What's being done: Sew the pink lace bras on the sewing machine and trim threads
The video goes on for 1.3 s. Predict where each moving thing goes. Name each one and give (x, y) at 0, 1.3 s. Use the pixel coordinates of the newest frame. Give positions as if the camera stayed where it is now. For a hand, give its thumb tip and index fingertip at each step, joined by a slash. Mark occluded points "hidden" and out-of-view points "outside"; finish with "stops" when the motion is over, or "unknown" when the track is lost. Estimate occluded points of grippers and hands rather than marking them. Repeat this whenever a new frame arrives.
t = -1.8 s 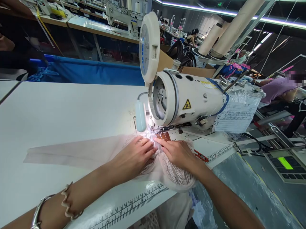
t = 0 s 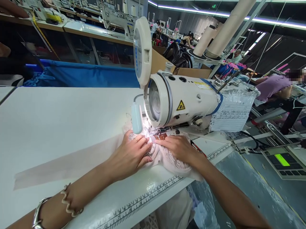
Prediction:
pink lace bra: (155, 153) (151, 144)
left hand: (153, 155)/(151, 148) (146, 148)/(150, 142)
right hand: (166, 142)/(156, 143) (167, 141)/(153, 137)

